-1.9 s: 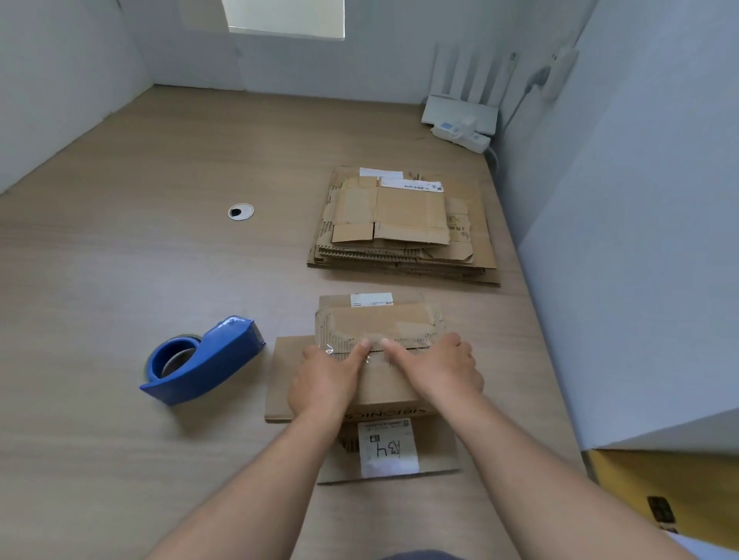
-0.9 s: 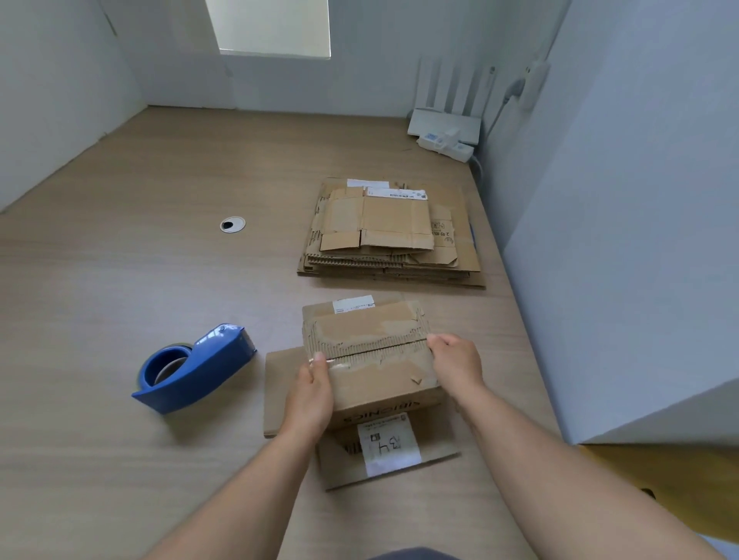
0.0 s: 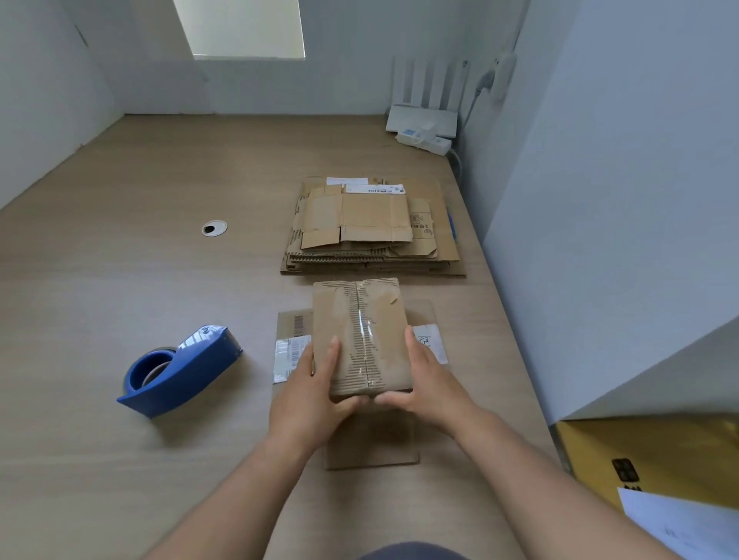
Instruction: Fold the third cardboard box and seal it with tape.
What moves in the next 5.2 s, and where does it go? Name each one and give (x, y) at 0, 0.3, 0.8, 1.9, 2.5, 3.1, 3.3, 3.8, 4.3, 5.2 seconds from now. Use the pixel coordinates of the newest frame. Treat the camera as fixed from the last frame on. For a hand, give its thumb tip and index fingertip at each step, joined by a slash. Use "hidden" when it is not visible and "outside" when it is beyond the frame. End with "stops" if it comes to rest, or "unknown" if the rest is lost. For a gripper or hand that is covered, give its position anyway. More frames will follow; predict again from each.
small cardboard box with white labels: (363, 349) (362, 350) (360, 344) (366, 342) (366, 342) (366, 342) (366, 342) (387, 337) (386, 337) (376, 336)
blue tape dispenser: (181, 372) (181, 372) (181, 362) (312, 369) (216, 393) (252, 393) (263, 389) (290, 397) (290, 400) (215, 387)
left hand: (367, 389)/(332, 327) (357, 386)/(329, 327) (212, 372)/(174, 360) (307, 393)/(310, 373) (229, 406)/(217, 401) (274, 395)/(255, 392) (290, 392)/(267, 386) (321, 398)/(291, 392) (306, 393)/(279, 389) (363, 373)/(338, 339)
right hand: (371, 397)/(408, 321) (385, 392)/(407, 323) (332, 331)/(344, 317) (357, 333)/(355, 335) (431, 367)/(429, 382) (422, 368)/(421, 378) (442, 376)/(456, 376) (442, 338)/(444, 352) (438, 341)/(443, 357) (422, 346)/(431, 367)

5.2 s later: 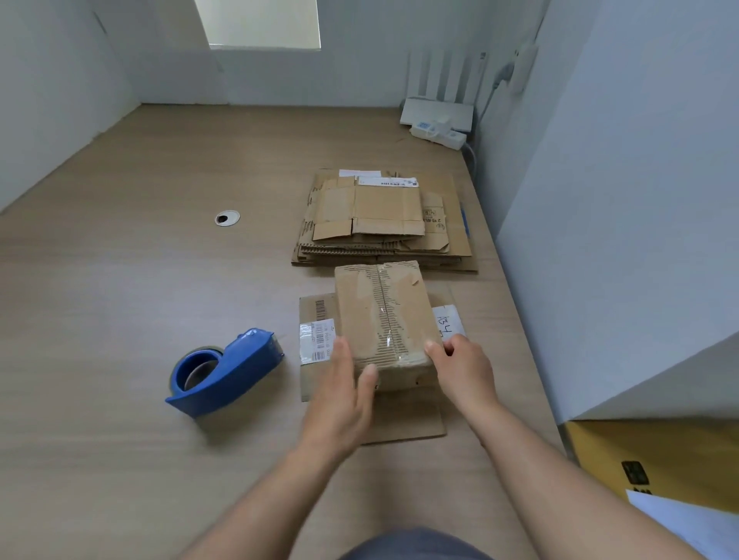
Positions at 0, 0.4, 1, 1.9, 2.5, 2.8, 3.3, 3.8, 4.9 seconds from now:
small cardboard box with white labels: (386, 329) (389, 327) (388, 329) (385, 331) (382, 329) (383, 330) (385, 318) (424, 368) (388, 345)
left hand: (372, 364)/(348, 331) (383, 345)/(347, 364) (372, 364)/(343, 367) (336, 368)/(357, 358) (334, 368)/(357, 356) (340, 372)/(355, 356) (349, 360)/(338, 322) (368, 314)/(328, 284) (384, 396)/(361, 362)
right hand: (431, 340)/(440, 362) (398, 339)/(446, 338) (418, 361)/(442, 348) (445, 370)/(454, 387) (426, 364)/(440, 377) (426, 364)/(441, 378) (411, 348)/(430, 331) (462, 369)/(464, 320) (417, 331)/(432, 308)

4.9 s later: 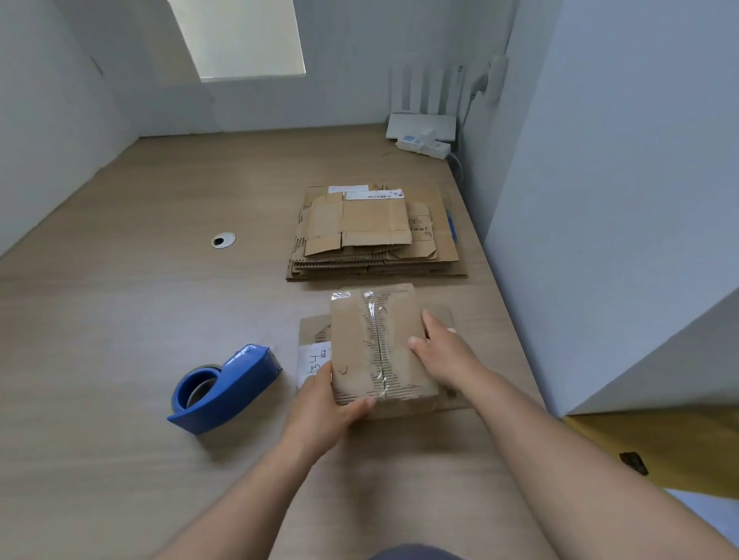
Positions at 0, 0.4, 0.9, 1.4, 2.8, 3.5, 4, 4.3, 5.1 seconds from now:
small cardboard box with white labels: (381, 352) (377, 344) (377, 345) (380, 344) (380, 344) (380, 344) (380, 344) (396, 334) (390, 343)
blue tape dispenser: (225, 389) (225, 389) (223, 382) (287, 357) (331, 375) (257, 407) (286, 409) (318, 408) (265, 418)
left hand: (376, 401)/(354, 370) (376, 386)/(345, 353) (253, 388)/(224, 389) (292, 381)/(282, 368) (338, 396)/(333, 378) (279, 410)/(262, 406) (314, 409)/(293, 407) (342, 406)/(322, 401) (301, 411)/(270, 410)
right hand: (407, 336)/(421, 313) (386, 347)/(426, 310) (389, 333)/(404, 300) (360, 343)/(367, 323) (398, 330)/(396, 335) (446, 362)/(445, 377) (441, 393)/(441, 398) (479, 329)/(471, 337) (414, 342)/(441, 343)

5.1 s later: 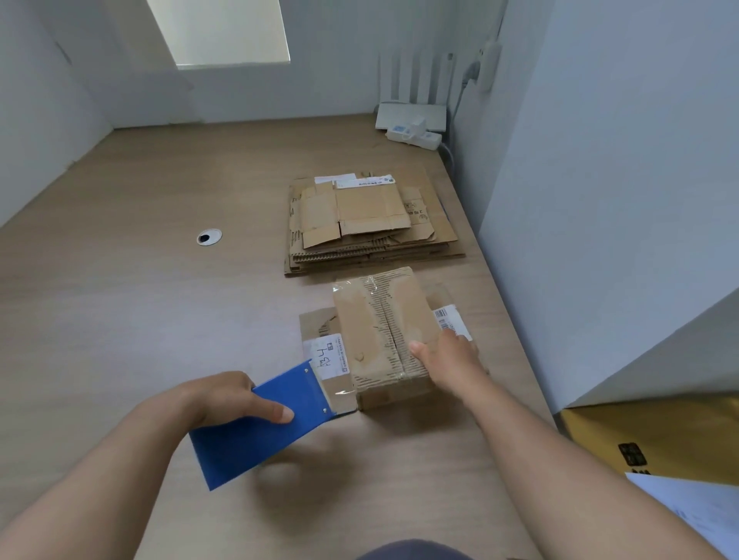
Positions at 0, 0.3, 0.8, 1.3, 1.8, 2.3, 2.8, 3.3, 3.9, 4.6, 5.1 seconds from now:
small cardboard box with white labels: (387, 339) (386, 338) (378, 344) (372, 341) (372, 342) (375, 341) (374, 338) stops
blue tape dispenser: (261, 424) (301, 407) (215, 387) (218, 404) stops
left hand: (298, 415)/(266, 415) (321, 396)/(291, 389) (237, 383)/(213, 382) (342, 371)/(314, 353) (372, 386)/(327, 369) (337, 385)/(339, 352) (331, 381)/(331, 391) (325, 390)/(332, 399) (324, 368)/(327, 358) (325, 359)/(339, 353) (329, 362)/(341, 348)
right hand: (412, 339)/(439, 339) (411, 339)/(440, 339) (411, 345)/(433, 345) (374, 363)/(431, 346) (383, 386)/(423, 358) (416, 376)/(434, 398) (416, 378)/(432, 382) (420, 380)/(440, 385) (397, 341)/(422, 361) (407, 348)/(413, 356) (405, 334)/(411, 343)

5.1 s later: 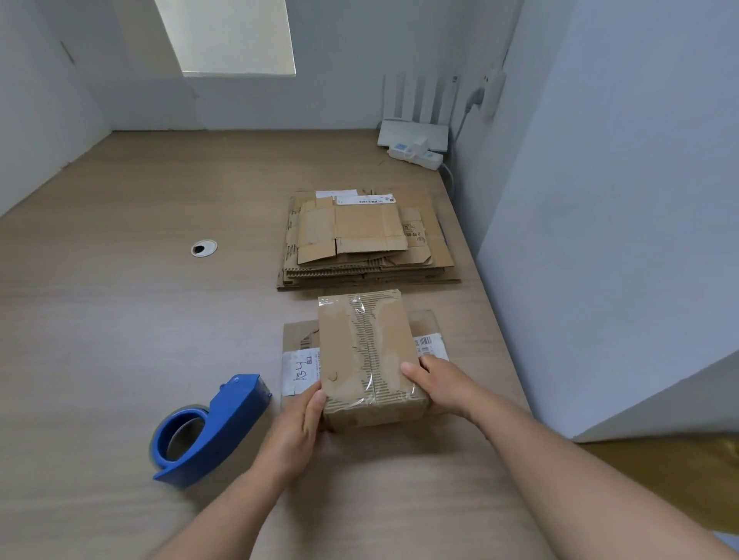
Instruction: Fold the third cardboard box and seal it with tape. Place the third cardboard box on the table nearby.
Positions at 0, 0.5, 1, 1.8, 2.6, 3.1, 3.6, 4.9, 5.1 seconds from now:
small cardboard box with white labels: (371, 359) (367, 357) (388, 262) (379, 348) (381, 390) (384, 396) (275, 479) hidden hidden
left hand: (322, 391)/(335, 376) (326, 333)/(333, 338) (322, 290)/(345, 284) (316, 363)/(326, 345) (321, 392)/(325, 362) (332, 412)/(337, 376) outside/(223, 514) unknown
right hand: (401, 363)/(407, 371) (389, 326)/(394, 337) (454, 309)/(440, 257) (446, 337)/(446, 351) (400, 315)/(431, 321) (448, 390)/(450, 393) (368, 459)/(333, 407) unknown

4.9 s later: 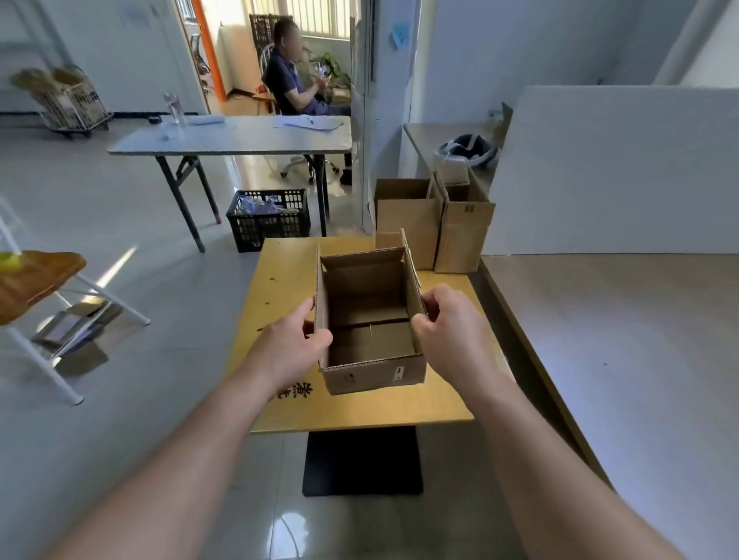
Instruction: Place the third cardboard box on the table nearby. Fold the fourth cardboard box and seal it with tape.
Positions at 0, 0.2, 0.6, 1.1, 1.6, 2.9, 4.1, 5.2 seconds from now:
small cardboard box with white labels: (368, 318) (356, 288) (318, 236) (339, 211) (341, 219) hidden hidden hidden
left hand: (325, 322)/(312, 286) (315, 294)/(303, 263) (283, 241)/(276, 222) (315, 212)/(311, 199) (327, 218)/(311, 207) outside outside outside
right hand: (415, 308)/(418, 296) (400, 280)/(398, 268) (358, 227)/(355, 210) (374, 201)/(373, 201) (374, 216)/(377, 199) outside outside unknown

